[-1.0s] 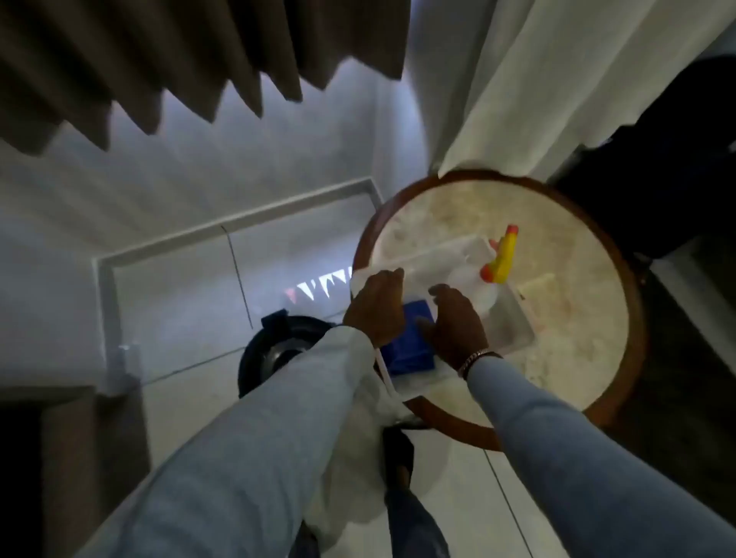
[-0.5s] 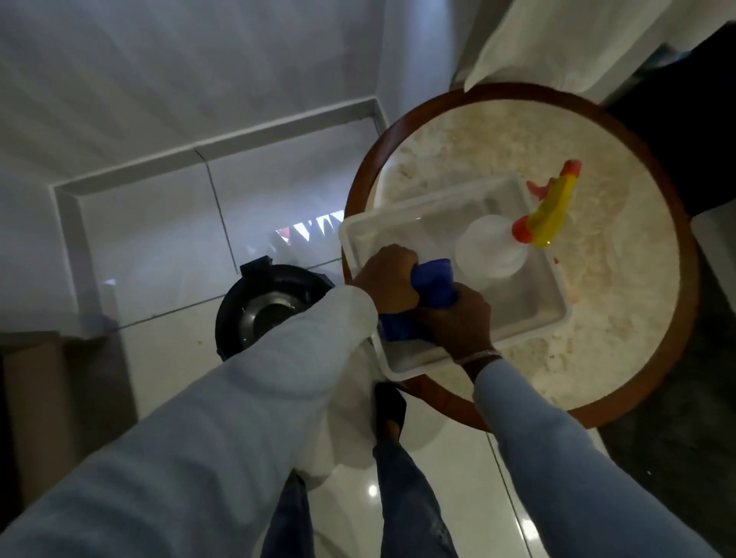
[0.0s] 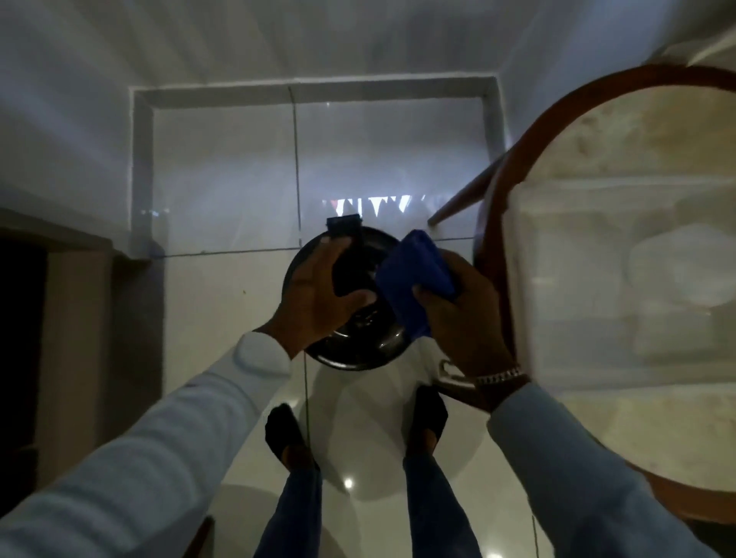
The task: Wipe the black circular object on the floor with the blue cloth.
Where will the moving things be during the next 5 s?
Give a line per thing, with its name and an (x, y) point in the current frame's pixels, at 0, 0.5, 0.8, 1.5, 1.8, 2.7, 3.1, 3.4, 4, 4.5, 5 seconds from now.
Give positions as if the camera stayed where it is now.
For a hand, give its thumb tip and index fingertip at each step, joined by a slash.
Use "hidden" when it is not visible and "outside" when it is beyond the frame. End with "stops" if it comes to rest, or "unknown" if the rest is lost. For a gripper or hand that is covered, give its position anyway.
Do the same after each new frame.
blue cloth: (416, 282) (373, 282) (376, 292) (381, 286) (378, 310) (356, 284) (349, 296) (347, 281) (324, 264) (320, 319) (328, 314)
left hand: (371, 293)/(346, 240) (334, 342)/(316, 258) (334, 341)/(317, 259) (334, 339)/(319, 259) (332, 342)/(320, 260) (322, 344)/(316, 261) (365, 342)/(354, 264) (360, 308)/(366, 267) (334, 276)/(329, 243) (336, 324)/(311, 302) (347, 321)/(323, 293)
right hand: (421, 283)/(418, 262) (355, 302)/(372, 270) (348, 311)/(364, 274) (354, 288)/(379, 259) (353, 329)/(366, 294) (340, 297)/(350, 263) (391, 279)/(400, 256) stops

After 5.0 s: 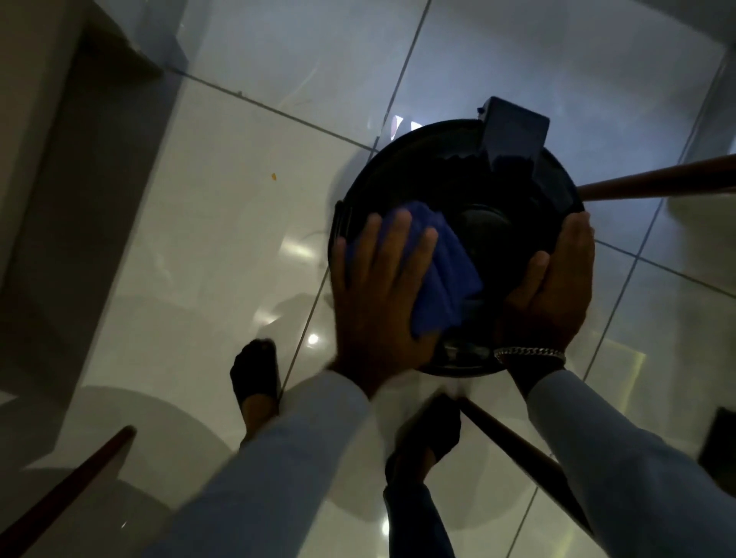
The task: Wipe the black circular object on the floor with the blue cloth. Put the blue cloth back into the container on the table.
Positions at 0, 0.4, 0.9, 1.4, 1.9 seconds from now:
blue cloth: (420, 270) (439, 230) (468, 292) hidden outside
left hand: (445, 297)/(424, 229) (458, 277)/(452, 196) (437, 278)/(436, 237) unknown
right hand: (545, 254)/(580, 223) (544, 256)/(578, 225) (542, 321)/(588, 306) unknown

